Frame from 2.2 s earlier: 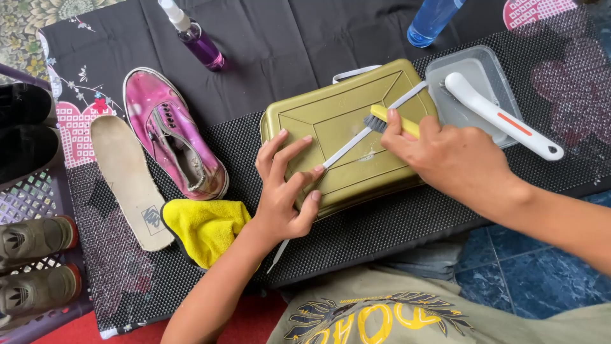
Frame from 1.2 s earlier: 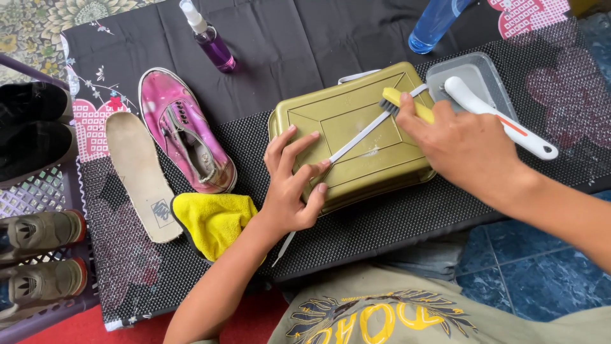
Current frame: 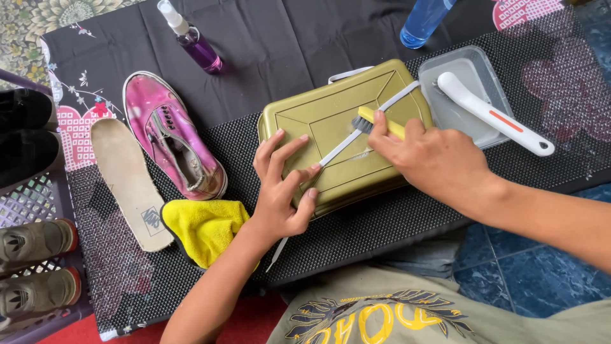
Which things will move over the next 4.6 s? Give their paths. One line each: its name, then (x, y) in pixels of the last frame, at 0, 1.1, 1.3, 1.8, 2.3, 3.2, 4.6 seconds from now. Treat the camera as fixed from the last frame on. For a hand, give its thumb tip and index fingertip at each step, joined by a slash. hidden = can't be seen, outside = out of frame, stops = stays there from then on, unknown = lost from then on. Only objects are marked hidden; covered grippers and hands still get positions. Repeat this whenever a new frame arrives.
yellow scrub brush with dark bristles: (386, 124) (422, 73) (421, 65) (425, 63) (415, 57) (419, 62) (484, 90)
white shoelace: (353, 137) (366, 126) (365, 127) (371, 122) (373, 120) (360, 131) (358, 128)
right hand: (406, 135)/(382, 114) (414, 92)/(426, 84) (398, 90)/(429, 86) (407, 80)/(417, 90) (415, 78)/(416, 89) (402, 83)/(418, 89) (489, 107)/(494, 76)

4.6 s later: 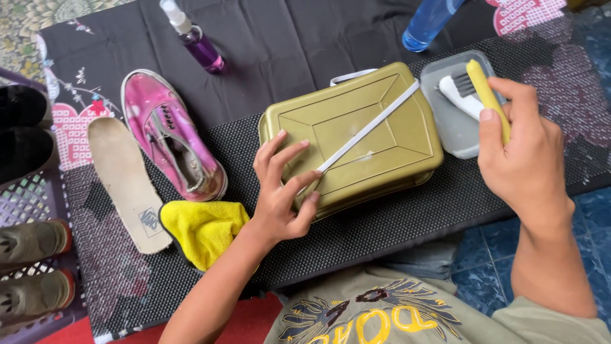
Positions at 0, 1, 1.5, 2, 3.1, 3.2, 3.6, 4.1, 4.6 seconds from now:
yellow scrub brush with dark bristles: (488, 97) (461, 115) (459, 115) (458, 115) outside outside (501, 148) (417, 145) (349, 170)
white shoelace: (362, 134) (373, 128) (372, 128) (373, 127) (369, 130) (368, 130) (371, 129) (363, 136) (358, 139)
right hand: (493, 114)/(498, 84) (466, 132)/(467, 117) (466, 130)/(466, 118) (464, 130)/(463, 118) outside unknown

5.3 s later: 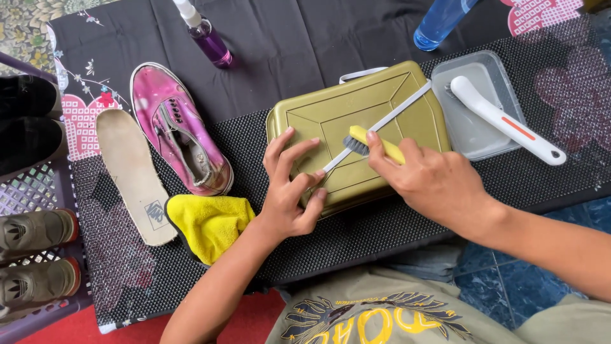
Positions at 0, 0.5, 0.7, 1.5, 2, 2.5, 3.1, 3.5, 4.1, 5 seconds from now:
yellow scrub brush with dark bristles: (379, 143) (400, 121) (406, 113) (365, 159) (389, 131) (406, 114) (376, 142) (364, 160) (380, 139) (412, 111)
white shoelace: (374, 127) (364, 135) (365, 133) (369, 132) (361, 138) (366, 134) (375, 124) (369, 131) (373, 125) (367, 133)
right hand: (402, 156)/(375, 132) (425, 134)/(398, 107) (427, 126)/(403, 100) (385, 168)/(362, 147) (412, 142)/(388, 117) (422, 125)/(406, 101) (397, 157)/(372, 124) (386, 175)/(352, 152) (404, 153)/(370, 129) (431, 126)/(402, 98)

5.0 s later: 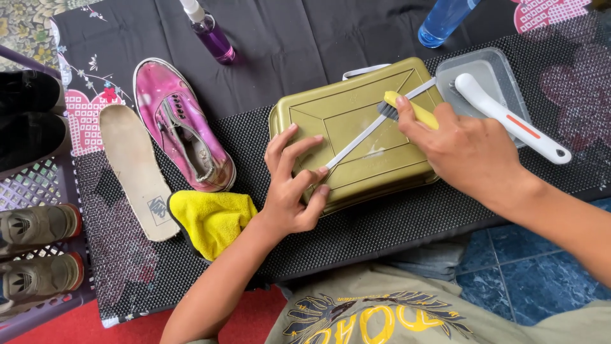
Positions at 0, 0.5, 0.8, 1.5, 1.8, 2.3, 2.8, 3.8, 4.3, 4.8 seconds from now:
yellow scrub brush with dark bristles: (412, 109) (376, 144) (371, 150) (399, 118) (408, 111) (364, 157) (372, 148) (412, 108) (367, 155) (398, 118)
right hand: (432, 124)/(402, 96) (398, 160)/(362, 126) (396, 166)/(359, 139) (421, 136)/(391, 107) (431, 127)/(402, 97) (390, 172)/(352, 143) (393, 160)/(364, 136) (423, 125)/(401, 91) (391, 170)/(357, 145) (418, 136)/(390, 106)

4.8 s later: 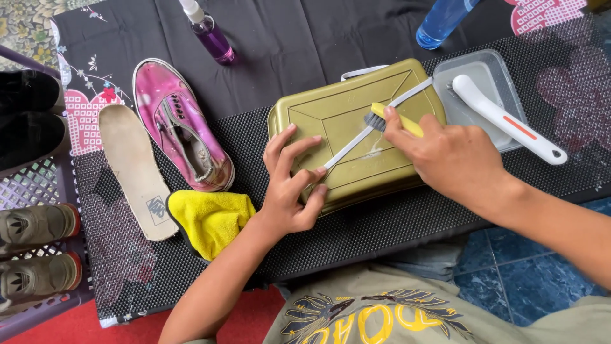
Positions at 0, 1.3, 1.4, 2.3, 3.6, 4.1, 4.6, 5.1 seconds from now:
yellow scrub brush with dark bristles: (398, 119) (380, 139) (385, 134) (415, 109) (408, 118) (426, 103) (366, 156) (398, 122)
white shoelace: (364, 133) (373, 124) (375, 121) (366, 131) (367, 134) (368, 133) (370, 129) (366, 135)
right hand: (418, 136)/(391, 107) (404, 153)/(372, 128) (409, 148)/(378, 122) (433, 118)/(409, 93) (432, 129)/(404, 102) (446, 121)/(416, 89) (393, 167)/(359, 144) (423, 135)/(393, 108)

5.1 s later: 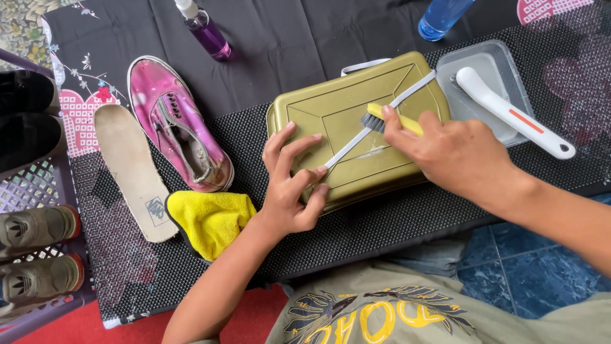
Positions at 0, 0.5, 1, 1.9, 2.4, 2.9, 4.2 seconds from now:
yellow scrub brush with dark bristles: (396, 119) (408, 108) (364, 158) (409, 102) (370, 154) (384, 134) (364, 157)
right hand: (421, 132)/(391, 105) (429, 119)/(403, 93) (389, 173)/(356, 145) (430, 117)/(404, 90) (391, 167)/(360, 138) (404, 143)/(381, 120) (386, 172)/(354, 146)

